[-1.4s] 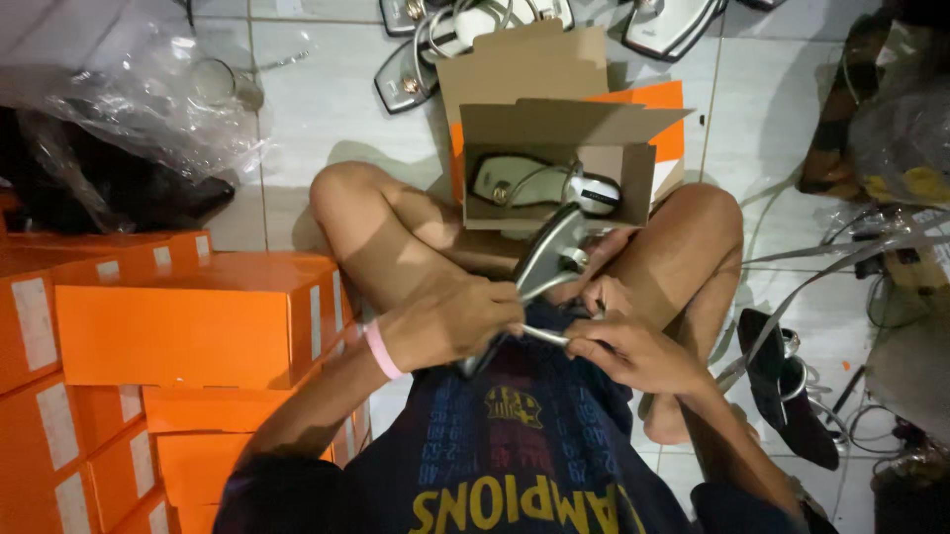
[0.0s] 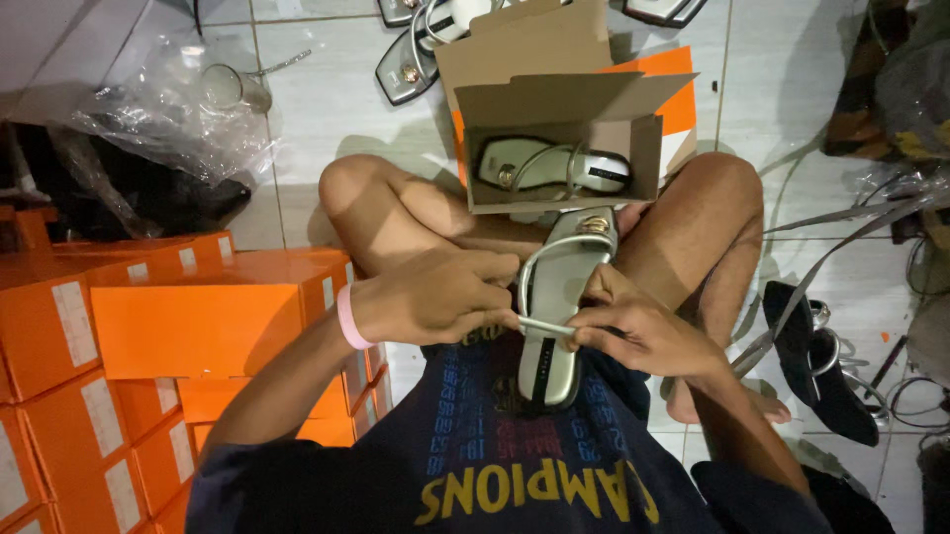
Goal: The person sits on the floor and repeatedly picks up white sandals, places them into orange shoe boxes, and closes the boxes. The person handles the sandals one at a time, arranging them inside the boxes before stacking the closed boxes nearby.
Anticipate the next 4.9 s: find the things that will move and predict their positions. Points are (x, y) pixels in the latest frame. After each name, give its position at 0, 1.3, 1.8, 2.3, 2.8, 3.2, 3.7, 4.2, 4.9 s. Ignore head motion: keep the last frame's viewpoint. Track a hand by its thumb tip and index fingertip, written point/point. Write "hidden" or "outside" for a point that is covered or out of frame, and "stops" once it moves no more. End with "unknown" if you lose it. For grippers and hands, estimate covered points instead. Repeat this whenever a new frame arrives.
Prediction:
white strappy sandal: (564, 304) (578, 301) (529, 262) (551, 273) (525, 293) (523, 297) (554, 276) (554, 281) (545, 297)
left hand: (503, 322)/(503, 320) (554, 331)/(543, 326) (584, 335)/(586, 318) (544, 324)/(540, 318) (548, 309)/(549, 303) (531, 342)/(522, 328) (557, 313)/(541, 295) (561, 318)/(555, 306) (574, 314)/(560, 305)
right hand: (580, 340)/(567, 336) (618, 338)/(620, 347) (596, 321)/(592, 322) (633, 337)/(619, 332) (567, 310)/(563, 304) (575, 333)/(568, 325) (574, 306)/(567, 297) (571, 326)/(563, 311) (605, 315)/(598, 299)

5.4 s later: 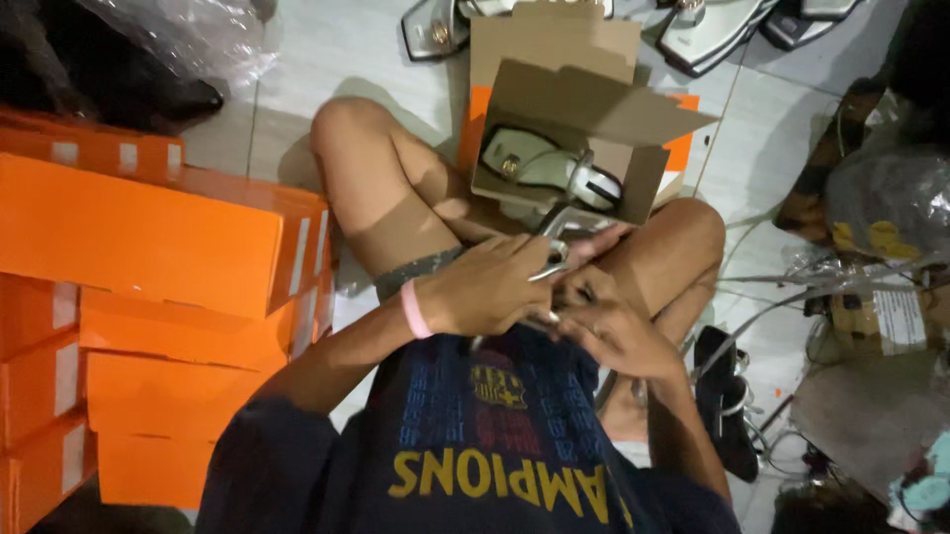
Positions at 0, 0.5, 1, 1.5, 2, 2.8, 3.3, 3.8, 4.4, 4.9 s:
white strappy sandal: (530, 267) (535, 281) (538, 274) (582, 223) (626, 170) (551, 159) (551, 159) (551, 159) (551, 159) hidden
orange shoe box: (574, 148) (574, 148) (574, 148) (574, 148) (574, 148) (571, 152) (560, 156) stops
left hand: (543, 319)/(535, 310) (507, 315)/(504, 225) (486, 318)/(486, 225) (487, 238)/(514, 220) (538, 182)/(573, 150) (484, 172)/(477, 108) (507, 188)/(494, 146) (514, 169)/(492, 113) (550, 201)/(556, 177) (552, 208)/(557, 190)
right hand: (574, 331)/(562, 331) (558, 285)/(555, 283) (630, 217)/(618, 195) (661, 216)/(683, 187) (689, 207)/(696, 165) (633, 205)/(659, 145) (590, 201)/(623, 131) (560, 135)/(619, 52) (555, 99)/(555, 38) (568, 199)/(552, 150)

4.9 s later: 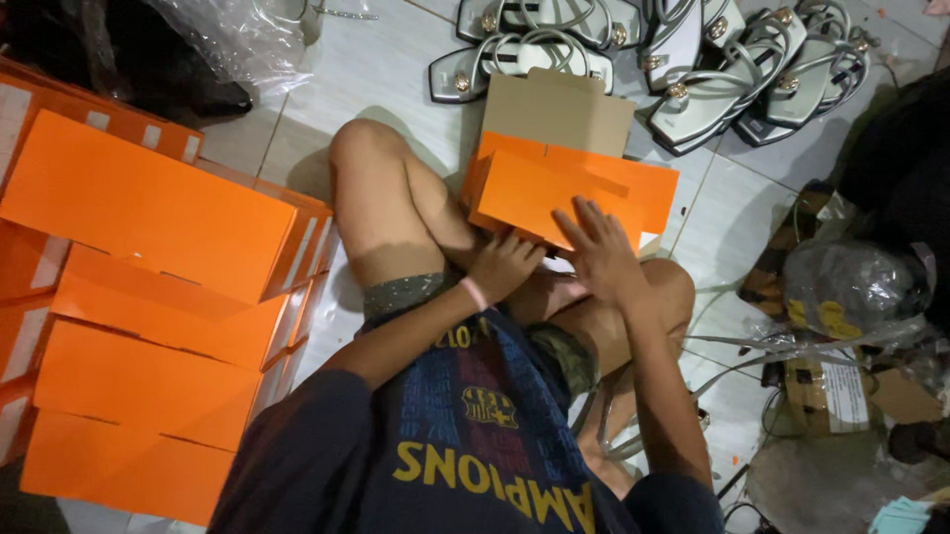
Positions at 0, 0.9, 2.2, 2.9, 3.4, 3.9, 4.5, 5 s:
orange shoe box: (557, 205) (559, 203) (559, 206) (531, 190) (163, 310) (133, 311) (130, 303) (130, 303)
orange shoe box: (572, 133) (572, 133) (572, 133) (572, 133) (572, 133) (572, 133) (572, 175) (647, 163)
left hand: (543, 254)/(549, 239) (519, 246)/(540, 220) (545, 238)/(553, 227) (485, 249)/(458, 209) (147, 372)/(115, 334) (81, 345)/(86, 313) (529, 216)/(560, 222) (561, 232)/(597, 205)
right hand: (560, 248)/(551, 201) (562, 263)/(555, 224) (555, 241)/(554, 215) (532, 206)/(551, 149) (377, 245)/(351, 178) (385, 236)/(373, 175) (598, 279)/(601, 269) (597, 252)/(625, 223)

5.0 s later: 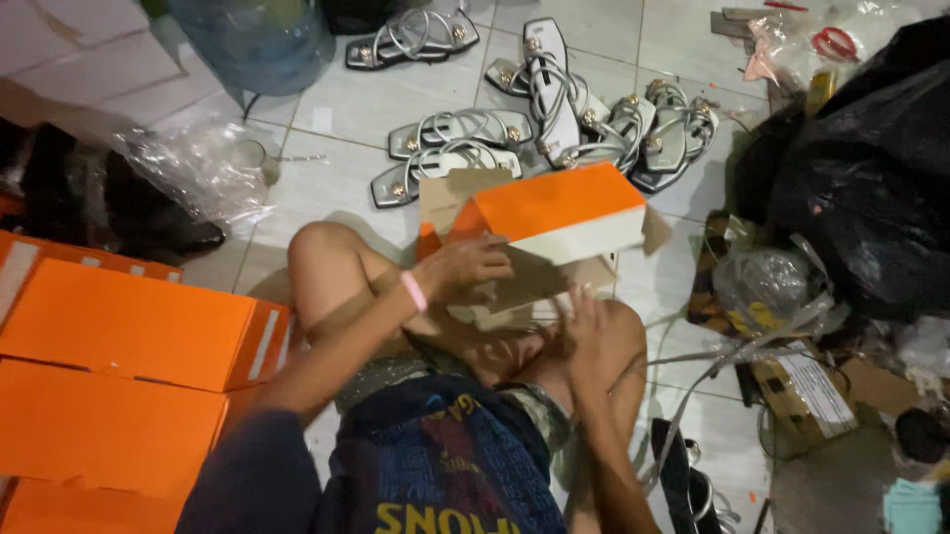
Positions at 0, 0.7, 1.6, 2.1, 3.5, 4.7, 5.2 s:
orange shoe box: (552, 230) (518, 263) stops
white strappy sandal: (390, 47) (390, 47) (390, 47) (390, 47) (390, 47) (380, 82) (467, 184)
white strappy sandal: (438, 36) (438, 36) (438, 36) (438, 36) (438, 36) (437, 76) (571, 196)
left hand: (501, 301)/(522, 270) (483, 252)/(505, 216) (500, 266)/(483, 246) (435, 205)/(445, 205) (347, 183)/(309, 195) (356, 210)/(315, 198) (380, 187)/(372, 184)
right hand: (540, 312)/(554, 282) (519, 258)/(528, 244) (549, 259)/(585, 229) (583, 262)/(601, 255) (410, 307)/(386, 216) (472, 50)/(464, 59) (658, 208)/(645, 214)

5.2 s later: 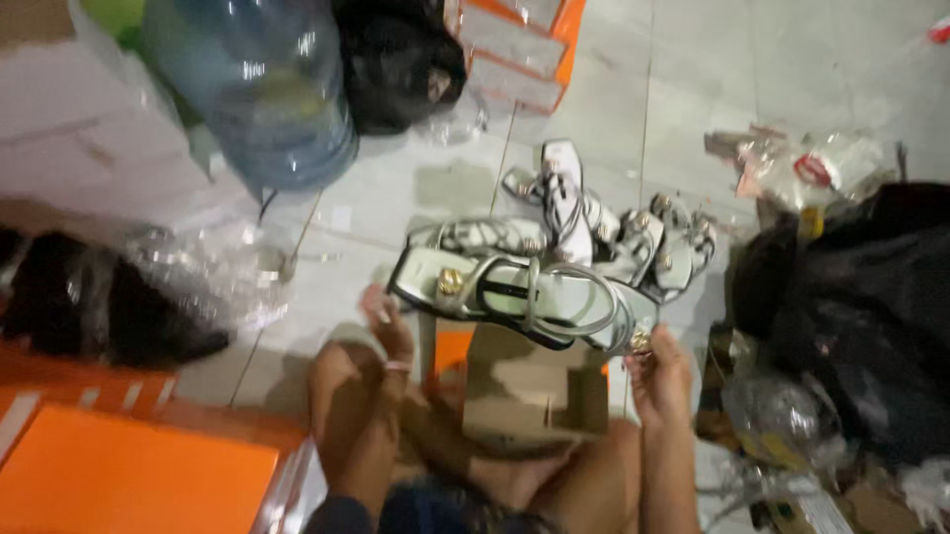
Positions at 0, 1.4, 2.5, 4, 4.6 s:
white strappy sandal: (478, 288) (390, 314) (476, 410) (470, 473) (464, 464)
white strappy sandal: (579, 309) (447, 476) (504, 488) stops
left hand: (394, 293)/(383, 283) (345, 301)/(342, 281) (451, 383)/(407, 344) (478, 469)/(484, 468) (477, 488)/(474, 482)
right hand: (662, 327)/(649, 331) (500, 461)/(501, 444) (525, 408)/(519, 402) (519, 462)/(513, 456) (512, 486)/(505, 471)

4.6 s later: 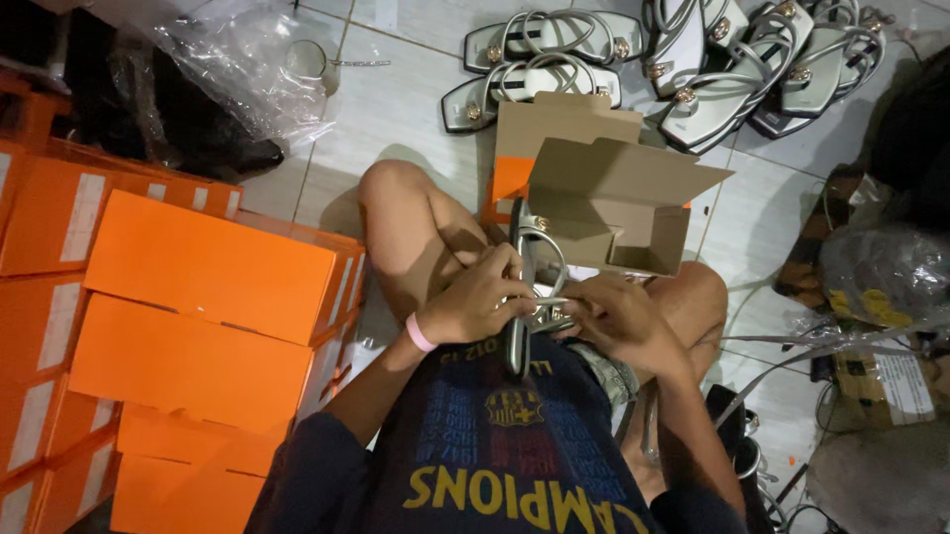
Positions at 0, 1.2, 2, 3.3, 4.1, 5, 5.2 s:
white strappy sandal: (521, 289) (512, 300) (535, 296) (537, 303) (524, 322) (563, 334) (563, 336)
left hand: (533, 311)/(530, 306) (531, 324)/(519, 322) (580, 296)/(572, 281) (552, 291)/(549, 287) (533, 342)/(532, 341) (566, 336)/(549, 325) (549, 347)/(553, 340)
right hand: (570, 314)/(564, 299) (575, 342)/(575, 350) (579, 303)/(579, 285) (563, 311)/(558, 300) (557, 358)/(555, 360) (567, 338)/(564, 344) (566, 355)/(562, 354)

